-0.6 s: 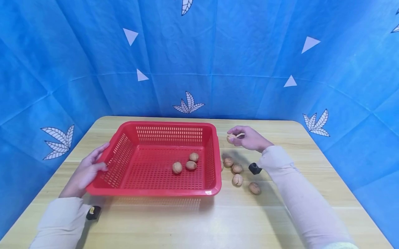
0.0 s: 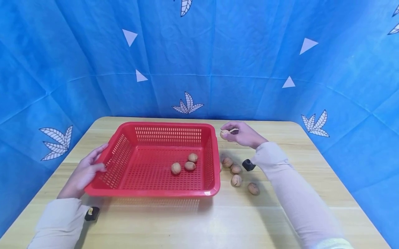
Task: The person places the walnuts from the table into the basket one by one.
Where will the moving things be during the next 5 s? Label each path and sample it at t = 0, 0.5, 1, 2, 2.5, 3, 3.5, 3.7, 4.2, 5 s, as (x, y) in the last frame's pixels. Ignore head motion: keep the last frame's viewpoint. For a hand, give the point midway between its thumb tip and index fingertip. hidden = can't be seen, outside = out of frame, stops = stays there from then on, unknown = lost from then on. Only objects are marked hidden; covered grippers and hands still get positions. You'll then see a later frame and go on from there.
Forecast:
light brown walnut: (225, 134) (220, 132) (211, 131) (191, 134) (184, 136) (182, 140) (181, 151) (181, 154) (181, 156) (183, 158)
right hand: (219, 133) (215, 131) (205, 130) (184, 132) (177, 135) (175, 139) (174, 152) (174, 155) (174, 158) (173, 149)

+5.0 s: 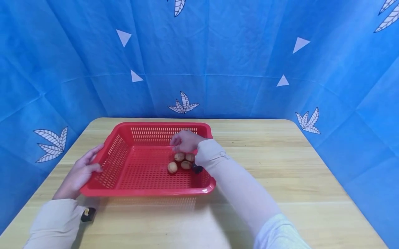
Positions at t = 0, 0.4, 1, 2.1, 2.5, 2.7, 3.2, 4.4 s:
light brown walnut: (231, 167) (231, 167) (231, 167) (231, 167) (231, 167) (231, 165) (232, 156) (219, 139)
right hand: (169, 149) (172, 134) (205, 133) (226, 165) (227, 166) (228, 164) (228, 155) (214, 138)

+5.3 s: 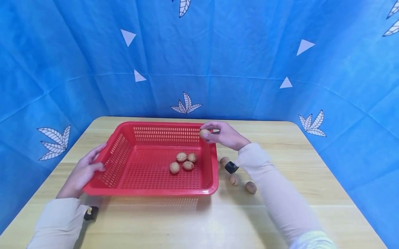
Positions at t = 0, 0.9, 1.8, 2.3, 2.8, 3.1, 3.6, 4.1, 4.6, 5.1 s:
light brown walnut: (205, 134) (186, 133) (177, 138) (183, 144) (188, 149) (189, 151) stops
right hand: (198, 133) (179, 132) (171, 138) (178, 146) (181, 150) (181, 149) (179, 146) (175, 133) (193, 128) (215, 140)

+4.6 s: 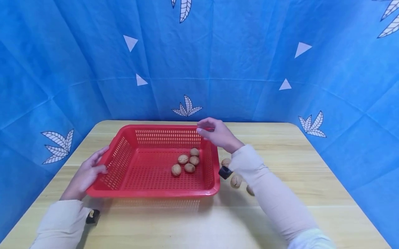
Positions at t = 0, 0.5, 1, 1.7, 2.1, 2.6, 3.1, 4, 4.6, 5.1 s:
light brown walnut: (236, 181) (236, 181) (236, 181) (236, 181) (236, 180) (236, 176) (235, 166) (226, 156) (215, 147) (204, 139)
right hand: (195, 128) (217, 140) (228, 155) (233, 179) (233, 179) (232, 175) (231, 166) (222, 156) (211, 146) (200, 138)

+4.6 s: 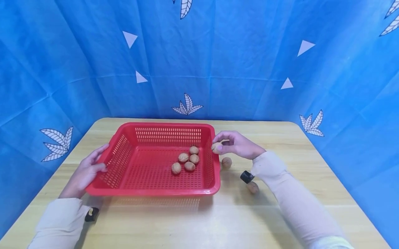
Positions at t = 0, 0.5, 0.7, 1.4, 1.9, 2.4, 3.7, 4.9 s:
light brown walnut: (217, 147) (207, 139) (203, 136) (189, 130) (183, 129) (180, 142) (175, 153) (175, 153)
right hand: (212, 146) (202, 138) (197, 134) (184, 126) (177, 126) (175, 141) (174, 133) (222, 150)

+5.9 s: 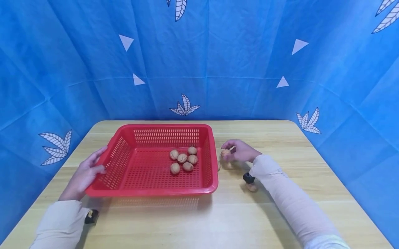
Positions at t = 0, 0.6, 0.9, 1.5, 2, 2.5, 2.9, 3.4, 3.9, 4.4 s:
light brown walnut: (226, 154) (224, 142) (222, 137) (207, 132) (193, 135) (183, 137) (172, 140) (166, 150) (166, 158) (165, 164)
right hand: (221, 154) (219, 143) (216, 138) (201, 132) (187, 135) (177, 137) (166, 140) (160, 151) (160, 160) (160, 163)

